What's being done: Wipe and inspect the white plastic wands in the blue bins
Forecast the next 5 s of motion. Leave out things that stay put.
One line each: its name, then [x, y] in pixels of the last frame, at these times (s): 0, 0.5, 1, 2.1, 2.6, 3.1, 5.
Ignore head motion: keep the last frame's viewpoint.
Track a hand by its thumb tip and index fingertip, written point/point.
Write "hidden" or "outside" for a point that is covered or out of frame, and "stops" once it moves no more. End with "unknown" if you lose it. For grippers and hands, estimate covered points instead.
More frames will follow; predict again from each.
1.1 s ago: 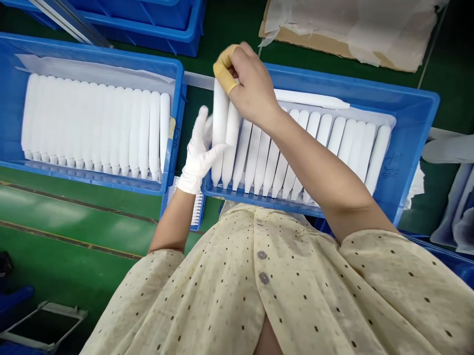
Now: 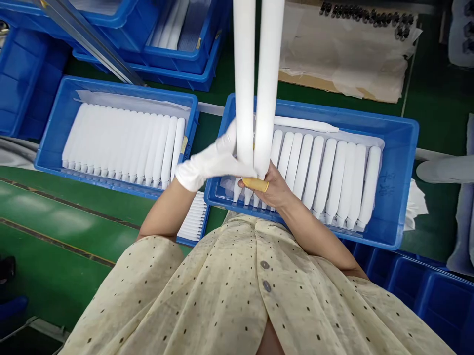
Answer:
white plastic wand: [244, 79] [245, 90] [270, 114] [305, 139] [321, 140] [361, 100] [331, 121]
white plastic wand: [267, 79] [269, 84] [287, 117] [319, 137] [335, 139] [380, 98] [348, 118]
translucent squeeze bottle: [448, 170] [448, 170] [448, 170] outside [431, 244] [375, 238] outside
left hand: [261, 164]/[259, 119] [242, 122]/[243, 148] [299, 122]/[296, 120] [319, 128]/[317, 127] [333, 130]/[335, 130] [357, 92]/[375, 95] [339, 107]/[349, 110]
right hand: [241, 183]/[241, 160] [243, 185]/[241, 163] [282, 197]/[267, 174] outside [422, 245]/[466, 242] [361, 248]/[397, 214] unknown

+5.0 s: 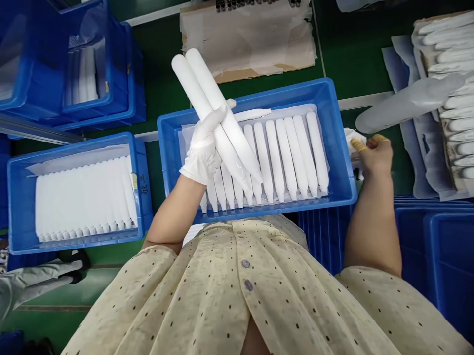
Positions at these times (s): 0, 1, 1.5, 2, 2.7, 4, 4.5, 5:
white plastic wand: [210, 122] [208, 120] [200, 115] [202, 118] [191, 124] [155, 117] [147, 109] [151, 111]
white plastic wand: [224, 114] [221, 100] [216, 102] [219, 103] [203, 104] [176, 105] [176, 103] [179, 104]
white wiping cloth: hidden [250, 185] [249, 190] [248, 186] [249, 169] [238, 174] [230, 181] [233, 183]
left hand: [222, 104]/[232, 103] [225, 108]/[236, 110] [225, 107]/[238, 110] [220, 108]/[235, 110] [207, 105]/[222, 105] [157, 91]/[170, 89] [172, 99]/[183, 95] [171, 97]/[187, 91]

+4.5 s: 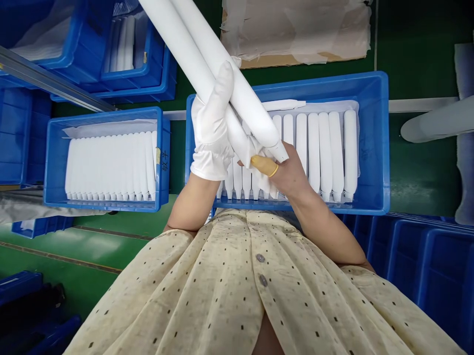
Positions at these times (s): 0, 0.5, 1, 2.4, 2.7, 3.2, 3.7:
white plastic wand: [199, 74] [203, 76] [209, 88] [228, 84] [216, 67] [193, 40] [190, 44]
white plastic wand: [228, 71] [232, 73] [231, 78] [253, 71] [243, 48] [222, 21] [218, 25]
white wiping cloth: [258, 168] [260, 171] [265, 178] [260, 173] [276, 164] [342, 175] [396, 183]
left hand: [225, 66]/[238, 64] [227, 62]/[243, 59] [224, 60]/[240, 62] [240, 49]/[240, 53] [231, 38]/[222, 31] [222, 23]/outside [217, 30]/outside
right hand: [242, 158]/[246, 154] [245, 160]/[253, 160] [258, 141]/[249, 150] [260, 153]/[250, 166] [283, 146]/[274, 144] unknown

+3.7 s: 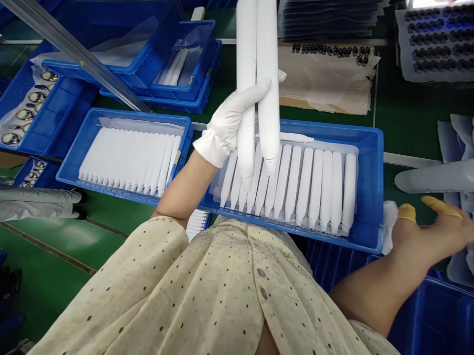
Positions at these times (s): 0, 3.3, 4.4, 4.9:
white plastic wand: [246, 87] [264, 127] [259, 120] [259, 106]
white plastic wand: [268, 81] [283, 125] [277, 110] [282, 109]
white wiping cloth: [390, 225] [285, 193] hidden [284, 196]
left hand: [266, 83]/[279, 66] [283, 121]/[296, 117] [275, 104]/[284, 109] [270, 110]/[282, 104]
right hand: [399, 204]/[419, 194] [263, 194]/[261, 188] unknown

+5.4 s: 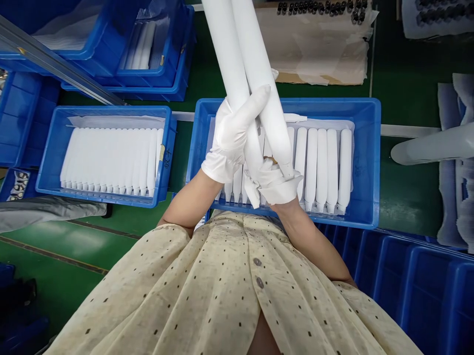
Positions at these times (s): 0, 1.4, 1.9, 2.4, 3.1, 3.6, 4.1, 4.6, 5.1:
white plastic wand: [236, 84] [240, 87] [242, 87] [237, 89] [215, 109] [239, 120] [237, 119] [238, 118] [230, 126]
white plastic wand: [261, 81] [262, 84] [263, 84] [260, 83] [270, 107] [258, 124] [262, 119] [257, 116] [259, 120]
white wiping cloth: [274, 184] [272, 183] [341, 188] [428, 194] [413, 204] stops
left hand: [264, 90]/[268, 67] [265, 95]/[269, 62] [269, 95]/[279, 86] [263, 85]/[272, 82] [224, 100]/[241, 109] [244, 122]/[247, 110] [238, 116]/[249, 123] [235, 117]/[246, 120] [235, 129]/[256, 115]
right hand: [268, 167]/[255, 164] [278, 161]/[255, 159] unknown

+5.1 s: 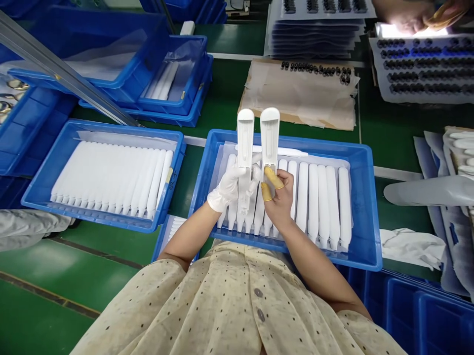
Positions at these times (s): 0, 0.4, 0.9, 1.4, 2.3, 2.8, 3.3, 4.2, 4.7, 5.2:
white plastic wand: [244, 163] [244, 164] [219, 114] [203, 112] [211, 184] [208, 189] stops
white plastic wand: [270, 158] [269, 159] [246, 170] [239, 175] [267, 180] [218, 190] [212, 195] [212, 195] [212, 195] hidden
pair of white plastic wands: [229, 192] [229, 192] [229, 192] [229, 192] [229, 192] [229, 192] [228, 189] [215, 190] [237, 175] [250, 168]
left hand: [249, 167]/[266, 152] [250, 163]/[265, 150] [246, 138]/[238, 142] [236, 119]/[230, 137] [217, 176]/[231, 163] [214, 172]/[225, 163] [216, 171]/[226, 165] [220, 116]/[243, 113] unknown
right hand: [266, 185]/[265, 168] [266, 184]/[264, 169] [260, 190]/[256, 184] [258, 192]/[256, 188] [268, 177]/[273, 167] [220, 186]/[228, 171] [231, 152]/[232, 153] [233, 238]/[214, 205] [246, 237]/[239, 221] [258, 235]/[240, 220]

